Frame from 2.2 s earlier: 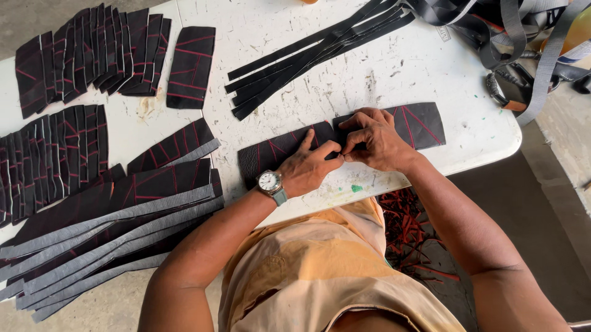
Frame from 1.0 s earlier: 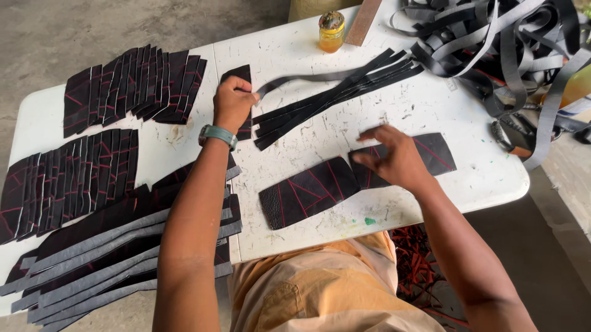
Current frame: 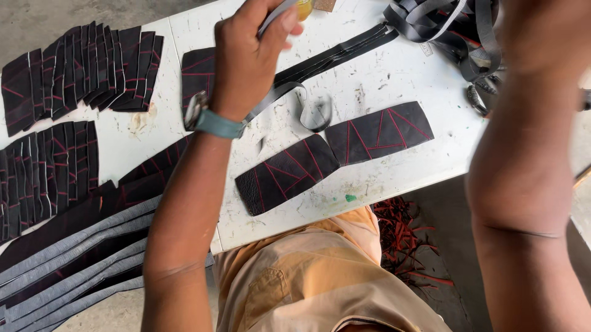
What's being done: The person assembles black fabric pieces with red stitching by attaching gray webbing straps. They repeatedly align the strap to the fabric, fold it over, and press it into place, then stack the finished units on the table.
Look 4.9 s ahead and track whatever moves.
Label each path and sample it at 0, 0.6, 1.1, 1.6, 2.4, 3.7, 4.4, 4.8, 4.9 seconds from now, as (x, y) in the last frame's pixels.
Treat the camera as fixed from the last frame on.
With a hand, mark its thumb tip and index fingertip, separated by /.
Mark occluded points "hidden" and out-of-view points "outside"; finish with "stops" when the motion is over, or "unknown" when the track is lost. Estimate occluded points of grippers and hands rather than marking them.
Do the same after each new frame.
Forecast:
gray webbing strap: (276, 14) (440, 153) (423, 134) (416, 171) (372, 180) (377, 174) (350, 174) (357, 156) (359, 155)
gray webbing strap: (300, 90) (287, 89) (310, 75) stops
left hand: (294, 12)/(296, 6) (322, 149)/(318, 133) (405, 144)/(412, 113) (416, 148)/(413, 142) (396, 139)/(393, 140) (393, 142)/(384, 142) (358, 152)/(351, 152) stops
right hand: (427, 8)/(429, 0) (531, 76)/(532, 70) (494, 104)/(495, 90) (445, 118)/(443, 103) (429, 121)/(435, 108) (444, 143)/(428, 127) (441, 160)/(415, 138) (435, 162)/(405, 145) (424, 159)/(400, 143)

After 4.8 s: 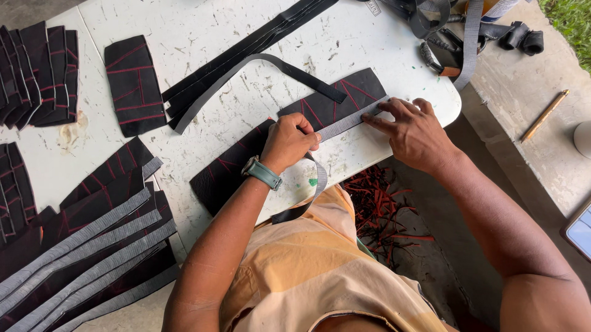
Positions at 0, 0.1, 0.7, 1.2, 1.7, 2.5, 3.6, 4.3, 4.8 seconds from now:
black fabric panel with red stitching: (231, 169) (231, 169) (231, 169) (231, 169) (231, 169) (231, 169) (210, 158) (219, 139) (225, 136)
black fabric panel with red stitching: (334, 102) (334, 102) (334, 102) (334, 102) (334, 102) (334, 102) (334, 83) (333, 99) (334, 99)
gray webbing strap: (319, 138) (320, 137) (292, 146) (291, 146) (291, 147) (298, 142) (283, 143) (273, 148) (273, 149)
left hand: (318, 135)/(312, 137) (319, 135)/(312, 137) (285, 143)/(277, 140) (284, 145)/(273, 141) (283, 148)/(271, 141) (288, 145)/(270, 142) (276, 147)/(268, 140) (258, 152)/(250, 154) (259, 154)/(247, 157)
right hand: (399, 133)/(367, 119) (387, 131)/(362, 117) (373, 143)/(344, 123) (358, 150)/(331, 134) (346, 154)/(321, 136) (325, 162)/(295, 145) (294, 139)/(295, 135) (284, 143)/(290, 138) (284, 145)/(294, 135)

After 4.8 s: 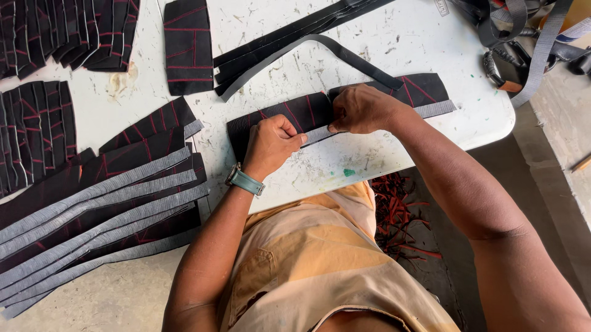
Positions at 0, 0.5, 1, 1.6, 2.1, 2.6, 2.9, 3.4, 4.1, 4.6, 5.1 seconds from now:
black fabric panel with red stitching: (286, 113) (283, 113) (283, 111) (281, 111) (321, 97) (321, 114) stops
black fabric panel with red stitching: (395, 95) (392, 96) (398, 99) (397, 95) (438, 74) (426, 85) stops
gray webbing strap: (319, 135) (318, 135) (318, 137) (326, 132) (373, 118) (371, 120) (371, 120) (376, 119) (373, 123) stops
left hand: (305, 138)/(293, 138) (303, 139)/(292, 139) (311, 138)/(298, 136) (317, 141)/(299, 136) (361, 129)/(344, 126) (303, 147)/(295, 144) (300, 144)/(292, 141) (304, 145)/(294, 142) (278, 157)/(268, 152) (276, 158)/(265, 151) (278, 162)/(266, 156)
right hand: (331, 133)/(343, 125) (330, 133)/(342, 123) (328, 145)/(348, 123) (342, 125)/(337, 119) (393, 138)/(373, 121) (380, 151)/(364, 126) (380, 153)/(358, 129) (368, 158)/(346, 135) (342, 165)/(319, 143) (331, 171)/(310, 149) (329, 163)/(315, 141)

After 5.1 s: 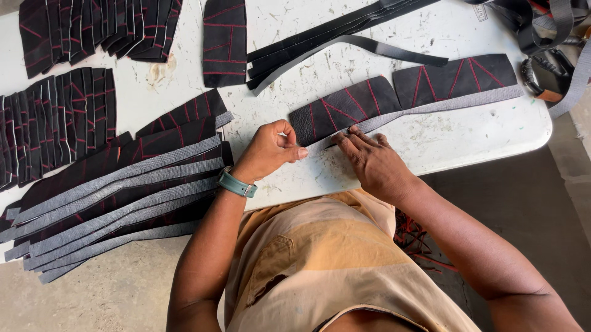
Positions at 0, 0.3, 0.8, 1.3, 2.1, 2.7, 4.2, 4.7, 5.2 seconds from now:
black fabric panel with red stitching: (344, 110) (344, 110) (344, 110) (344, 110) (347, 105) (340, 106) (329, 103) (334, 104) (219, 121)
black fabric panel with red stitching: (454, 81) (454, 81) (454, 81) (454, 81) (454, 81) (444, 62) (437, 77) (455, 79) (359, 106)
gray webbing strap: (397, 114) (399, 113) (397, 113) (396, 109) (396, 109) (389, 106) (381, 110) (396, 105) (305, 128)
left hand: (304, 151)/(292, 144) (300, 150)/(288, 142) (302, 154)/(290, 144) (301, 153)/(289, 142) (302, 152)/(299, 142) (300, 153)/(292, 141) (307, 156)/(302, 136) (302, 143)/(288, 130) (164, 157)/(149, 145)
right hand: (354, 155)/(341, 133) (354, 157)/(331, 136) (350, 160)/(327, 139) (349, 161)/(319, 146) (353, 158)/(328, 140) (412, 132)/(396, 105) (510, 120)/(489, 86) (485, 104)/(503, 89) (418, 134)/(413, 124)

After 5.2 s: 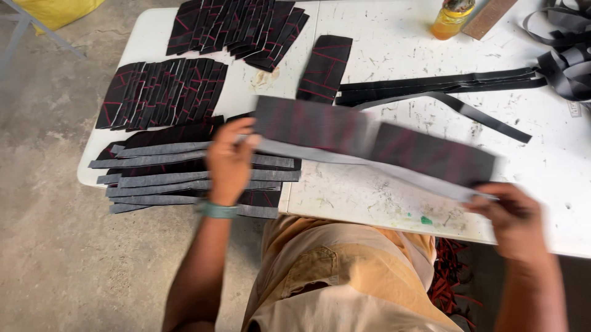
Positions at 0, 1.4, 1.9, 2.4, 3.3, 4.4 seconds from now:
black fabric panel with red stitching: (311, 127) (182, 141) stops
black fabric panel with red stitching: (432, 157) (279, 150) stops
gray webbing strap: (365, 163) (230, 160) stops
black panel with orange zippered back: (325, 68) (331, 53) (345, 33) (485, 83) (439, 145) (381, 164)
black panel with plain orange back: hidden (230, 64) (231, 43) (331, 46) (340, 92) (431, 169)
left hand: (257, 140)/(250, 127) (220, 88)/(219, 85) (207, 47)/(205, 43) (297, 41)/(298, 37) (304, 91)/(307, 87) (260, 104)/(255, 106)
right hand: (478, 202)/(475, 191) (334, 74)/(333, 71) (380, 12)/(373, 13) (554, 7)/(571, 10) (386, 145)/(390, 133) (459, 180)/(464, 176)

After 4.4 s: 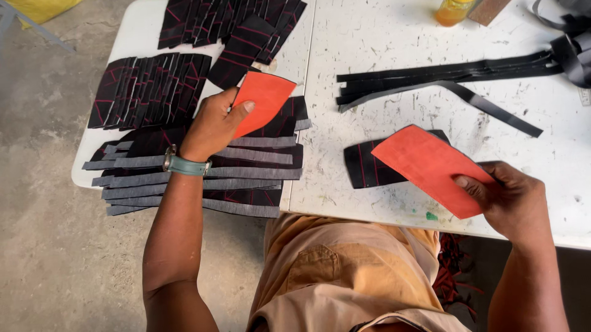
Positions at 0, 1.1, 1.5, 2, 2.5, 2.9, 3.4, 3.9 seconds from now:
black panel with orange zippered back: (379, 162) (379, 162) (397, 137) (386, 133) (379, 165) (373, 158) stops
black panel with plain orange back: (434, 171) (455, 167) (510, 172) (522, 167) (502, 177) (502, 179) (492, 179) (492, 176)
black panel with plain orange back: (260, 103) (248, 54) stops
left hand: (254, 107)/(250, 109) (310, 193)/(311, 148) (401, 148)/(413, 138) (389, 115)/(395, 112) (399, 201)/(402, 178) (418, 186)/(424, 181) (418, 185)/(426, 180) (419, 184)/(429, 180)
right hand: (464, 183)/(469, 178) (490, 176)/(490, 165) (556, 185)/(568, 177) (574, 178)/(586, 167) (501, 219)/(511, 195) (457, 194)/(454, 179) (449, 194)/(445, 182) (447, 193)/(444, 183)

